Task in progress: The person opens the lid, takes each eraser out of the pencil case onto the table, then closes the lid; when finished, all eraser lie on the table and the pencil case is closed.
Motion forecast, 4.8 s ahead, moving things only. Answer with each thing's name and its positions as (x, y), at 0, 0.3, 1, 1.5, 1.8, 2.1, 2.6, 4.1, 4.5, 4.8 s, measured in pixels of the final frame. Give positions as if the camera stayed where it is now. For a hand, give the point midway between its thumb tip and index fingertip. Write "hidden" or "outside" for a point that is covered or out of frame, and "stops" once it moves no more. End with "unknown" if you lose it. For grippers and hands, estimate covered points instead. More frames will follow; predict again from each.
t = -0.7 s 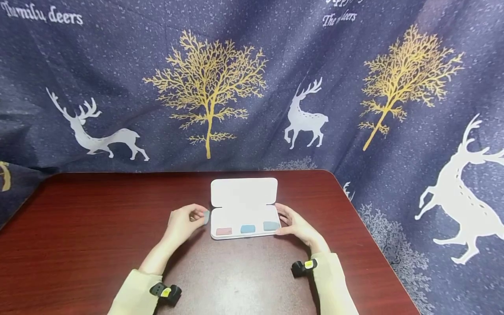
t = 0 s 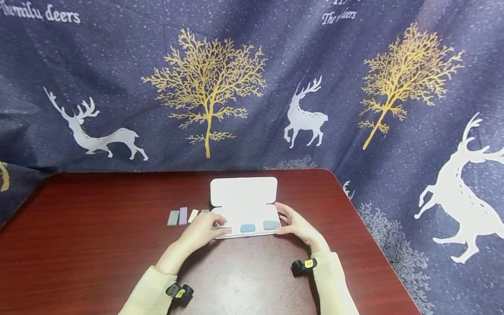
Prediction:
pink eraser: (226, 230) (227, 230) (227, 230) (226, 229) (226, 230) (225, 229) (224, 230) (209, 221) (202, 225) (203, 230)
left hand: (227, 227) (228, 229) (228, 229) (228, 229) (228, 230) (228, 229) (227, 232) (209, 218) (201, 223) (201, 228)

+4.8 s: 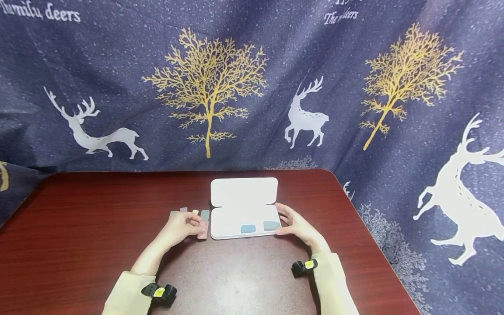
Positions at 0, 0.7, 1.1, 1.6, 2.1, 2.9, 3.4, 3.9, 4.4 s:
left hand: (201, 228) (201, 231) (201, 231) (200, 232) (200, 229) (235, 225) (250, 230) stops

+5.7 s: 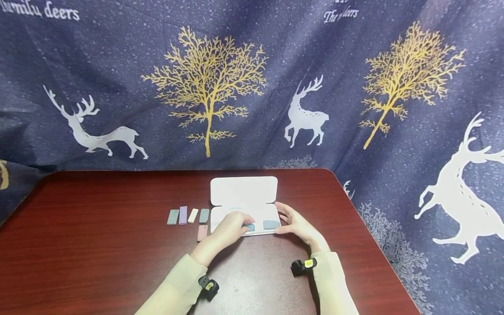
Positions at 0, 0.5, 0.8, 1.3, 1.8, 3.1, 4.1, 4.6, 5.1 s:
blue rounded eraser: (249, 227) (249, 227) (250, 227) (249, 227) (242, 224) (190, 225) (191, 232) stops
left hand: (251, 226) (250, 226) (250, 228) (250, 228) (243, 224) (188, 223) (187, 232) stops

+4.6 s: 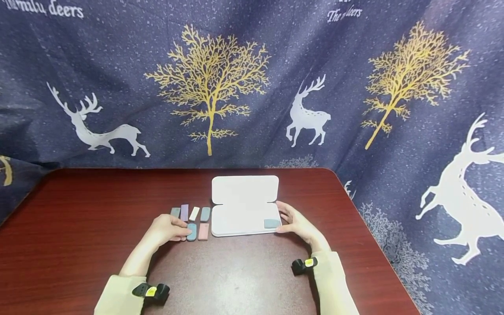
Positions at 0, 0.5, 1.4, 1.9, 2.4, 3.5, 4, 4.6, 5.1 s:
left hand: (187, 232) (187, 233) (216, 216) (256, 220) (269, 225) (273, 227) stops

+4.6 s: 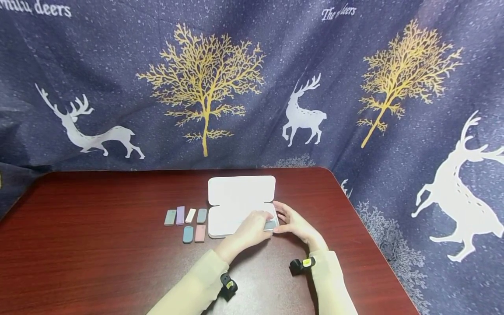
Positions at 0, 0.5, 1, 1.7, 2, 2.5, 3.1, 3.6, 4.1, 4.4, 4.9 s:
gray-blue eraser: (270, 225) (271, 225) (271, 225) (271, 224) (270, 224) (269, 222) (243, 215) (207, 213) (181, 217) (176, 225) (175, 232)
left hand: (271, 227) (271, 228) (270, 223) (272, 226) (271, 228) (270, 223) (243, 213) (204, 211) (178, 218) (171, 226) (170, 233)

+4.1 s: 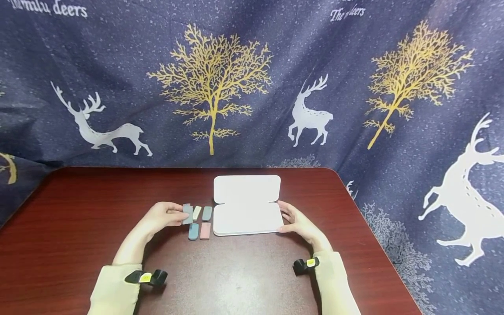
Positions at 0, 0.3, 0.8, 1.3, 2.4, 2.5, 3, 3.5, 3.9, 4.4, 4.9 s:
gray-blue eraser: (187, 214) (182, 222) (182, 229) (182, 230) (182, 230) (182, 230) (182, 230) hidden hidden hidden hidden
left hand: (184, 215) (177, 223) (177, 230) (177, 231) (176, 223) (175, 213) (186, 180) (212, 174) (216, 178) (218, 190) unknown

